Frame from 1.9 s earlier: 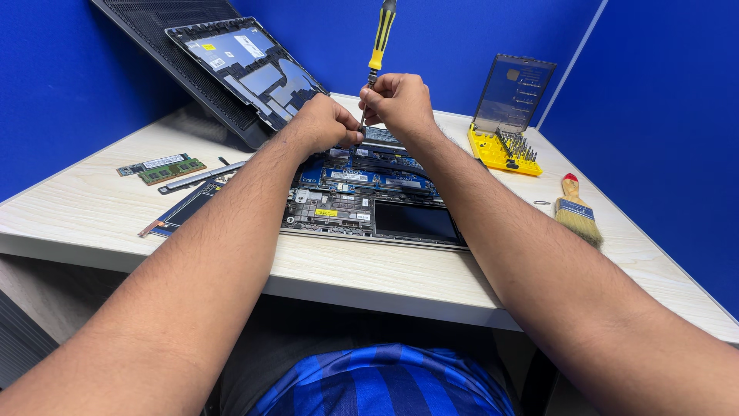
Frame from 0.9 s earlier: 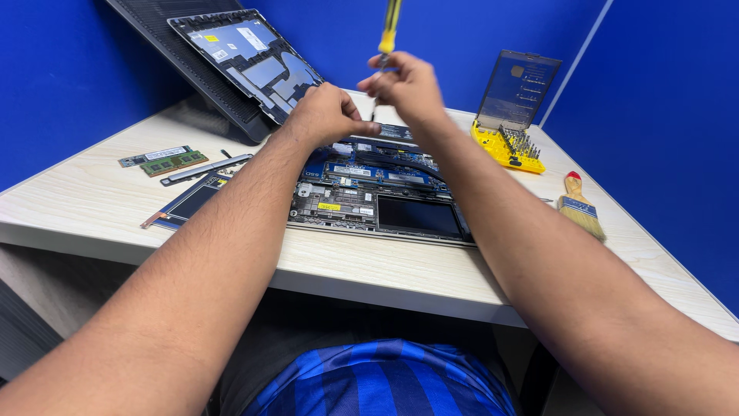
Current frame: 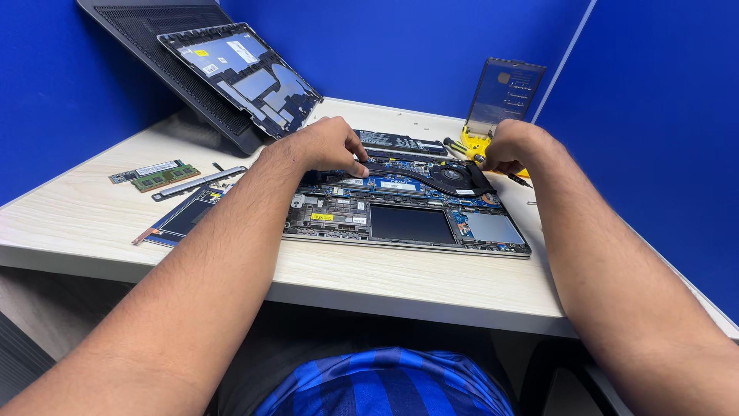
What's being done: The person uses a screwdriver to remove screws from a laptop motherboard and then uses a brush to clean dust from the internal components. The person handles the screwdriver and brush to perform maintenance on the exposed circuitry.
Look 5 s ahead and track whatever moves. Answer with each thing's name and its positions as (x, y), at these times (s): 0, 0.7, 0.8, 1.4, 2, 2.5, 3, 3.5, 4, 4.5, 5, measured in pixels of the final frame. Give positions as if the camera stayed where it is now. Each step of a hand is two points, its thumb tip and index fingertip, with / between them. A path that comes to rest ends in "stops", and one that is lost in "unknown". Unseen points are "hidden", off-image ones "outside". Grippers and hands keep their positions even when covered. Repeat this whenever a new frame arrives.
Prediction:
yellow and black screwdriver: (483, 161) (494, 171) stops
left hand: (363, 179)/(361, 159) (358, 179)/(357, 159) (353, 179)/(354, 160) (355, 182)/(359, 159) (352, 181)/(360, 158) (354, 179)/(360, 157) (354, 179)/(362, 156) (364, 176)/(365, 154) (366, 174)/(366, 153) (376, 181)/(376, 159) (379, 181)/(379, 160)
right hand: (485, 169)/(499, 167) (459, 202)/(443, 156) (456, 204)/(445, 160) (451, 199)/(444, 162) (450, 202)/(443, 158) (453, 201)/(439, 162) (433, 162)/(433, 158) (427, 162)/(432, 159) (434, 154)/(435, 152) (469, 204)/(450, 156) (462, 193)/(448, 153)

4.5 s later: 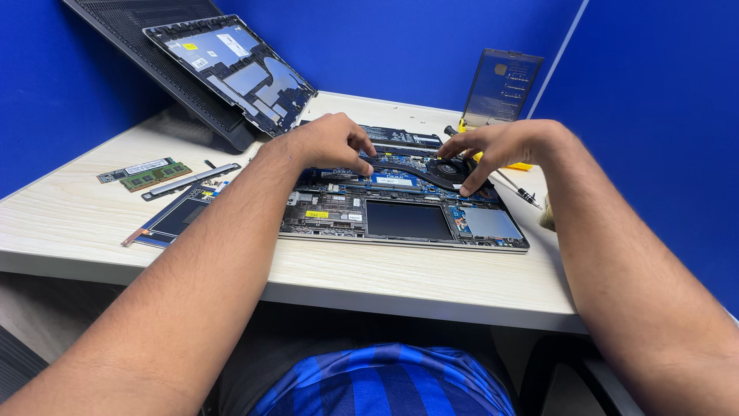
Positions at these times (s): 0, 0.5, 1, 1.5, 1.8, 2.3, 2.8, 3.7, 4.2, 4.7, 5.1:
left hand: (369, 177)/(370, 155) (373, 177)/(372, 156) (373, 173)/(369, 154) (371, 173)/(365, 153) (370, 174)/(367, 150) (370, 173)/(368, 148) (362, 151)/(371, 146) (338, 126)/(349, 126) (336, 130)/(347, 129) stops
right hand: (464, 199)/(444, 151) (456, 189)/(442, 148) (454, 161)/(466, 156) (463, 154)/(466, 155) (463, 155)/(466, 155) (464, 156)/(469, 155) (455, 153)/(461, 147) (407, 173)/(416, 163) (407, 168)/(417, 158) stops

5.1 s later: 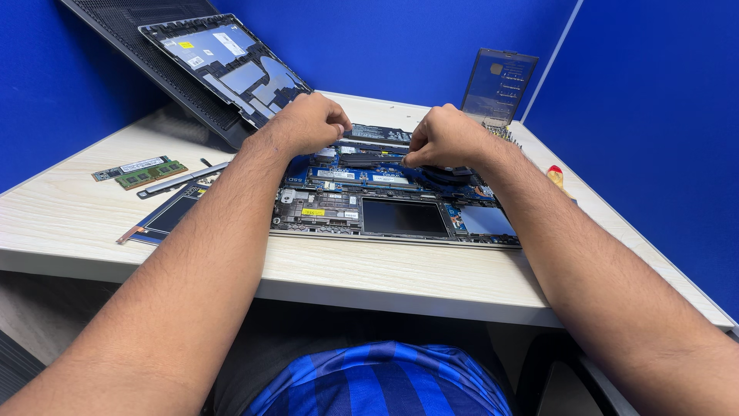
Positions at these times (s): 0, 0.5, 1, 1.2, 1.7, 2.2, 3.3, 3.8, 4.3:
yellow and black screwdriver: hidden hidden hidden hidden hidden (481, 158) (352, 60) stops
black curved heat pipe heatsink: (404, 162) (403, 163) (403, 163) (403, 164) (407, 165) (381, 165) stops
left hand: (336, 130)/(345, 128) (361, 171)/(357, 150) (360, 170)/(359, 153) (362, 168)/(358, 155) (360, 166)/(359, 153) (340, 123)/(344, 121) (339, 144)/(339, 138) (344, 144)/(340, 141) (345, 148)/(337, 143)
right hand: (407, 163)/(417, 154) (411, 163)/(409, 155) (407, 164)/(408, 157) (408, 164)/(407, 157) (425, 148)/(429, 141) (484, 166)/(494, 156) (348, 78)/(348, 77) (349, 81)/(349, 80) (353, 78)/(343, 71)

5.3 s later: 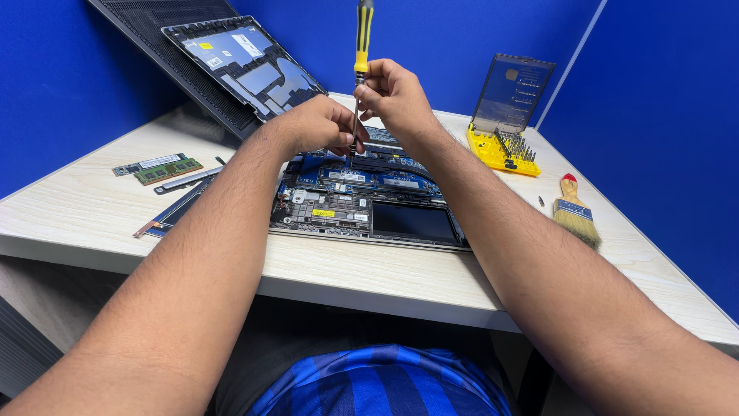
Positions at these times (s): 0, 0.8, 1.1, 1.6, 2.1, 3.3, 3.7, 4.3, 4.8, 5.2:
yellow and black screwdriver: (361, 65) (362, 65) (364, 66) (364, 67) (369, 68) (372, 61) (459, 108) (494, 166) (476, 164) (476, 164)
black curved heat pipe heatsink: (394, 166) (394, 166) (394, 166) (394, 166) (394, 166) (394, 166) (394, 166) (421, 168) stops
left hand: (354, 134)/(368, 137) (356, 143)/(355, 136) (359, 136)/(360, 130) (362, 134)/(361, 131) (366, 146)/(357, 138) (370, 144)/(348, 139) (374, 162)/(367, 143) (374, 173)/(375, 151) (368, 173)/(370, 149) (362, 169)/(366, 146)
right hand: (358, 87)/(358, 77) (359, 94)/(360, 72) (362, 98)/(360, 69) (356, 95)/(360, 77) (355, 94)/(362, 78) (362, 90)/(360, 73) (463, 118)/(462, 108) (498, 175)/(501, 172) (455, 146)/(455, 141) (421, 179)/(432, 167)

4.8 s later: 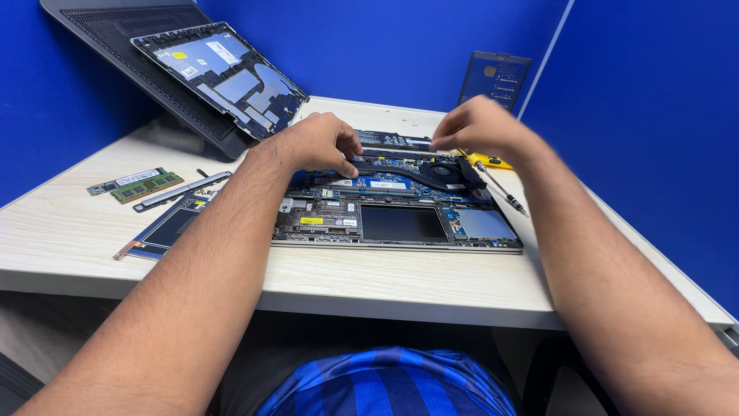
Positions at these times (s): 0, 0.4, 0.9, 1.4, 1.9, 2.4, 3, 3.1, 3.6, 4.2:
black curved heat pipe heatsink: (403, 172) (400, 172) (400, 173) (401, 165) (392, 146) (374, 139) (345, 125) (350, 119) (309, 70) (355, 95)
left hand: (354, 176)/(355, 152) (347, 172)/(351, 149) (335, 150)/(337, 140) (335, 132)/(339, 127) (326, 69)/(333, 89) (355, 145)/(357, 118) (323, 137)/(328, 133) (310, 131)/(319, 127) (273, 113)/(275, 107) (317, 124)/(318, 116)
right hand: (440, 146)/(439, 141) (408, 180)/(418, 168) (412, 177)/(420, 169) (412, 170)/(421, 160) (403, 148)/(411, 136) (386, 139)/(391, 127) (354, 128)/(362, 118) (339, 114)/(343, 102) (370, 91)/(367, 91) (397, 100)/(396, 106)

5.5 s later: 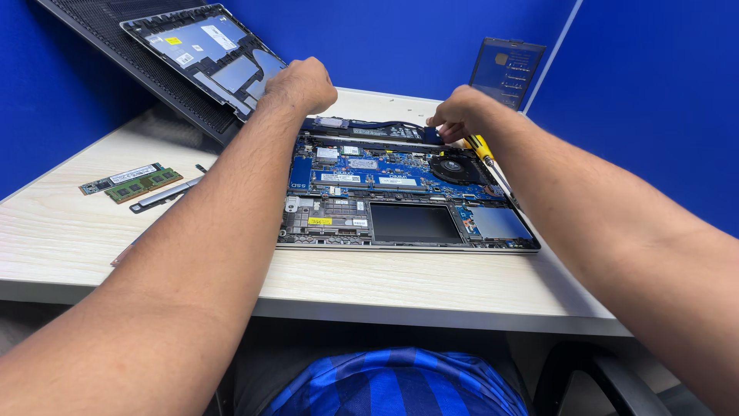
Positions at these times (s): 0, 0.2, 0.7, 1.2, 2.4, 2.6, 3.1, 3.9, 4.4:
wooden brush with red tip: hidden (569, 201) (568, 199) (585, 144) (494, 85) (491, 86) (493, 86) (484, 85) (464, 85)
left hand: (320, 89)/(322, 85) (317, 86)/(328, 83) (347, 124)/(350, 121) (349, 134)/(352, 131) (351, 146)/(351, 137) (351, 147)/(352, 138) (351, 145)/(351, 140) (352, 144)/(354, 140) (309, 132)/(318, 129)
right hand: (431, 120)/(441, 123) (485, 124)/(504, 127) (532, 187)/(573, 183) (573, 128)/(584, 143) (480, 87)/(476, 96) (474, 95)/(479, 100) (474, 99)/(488, 99) (460, 96)/(486, 90) (442, 100)/(468, 88)

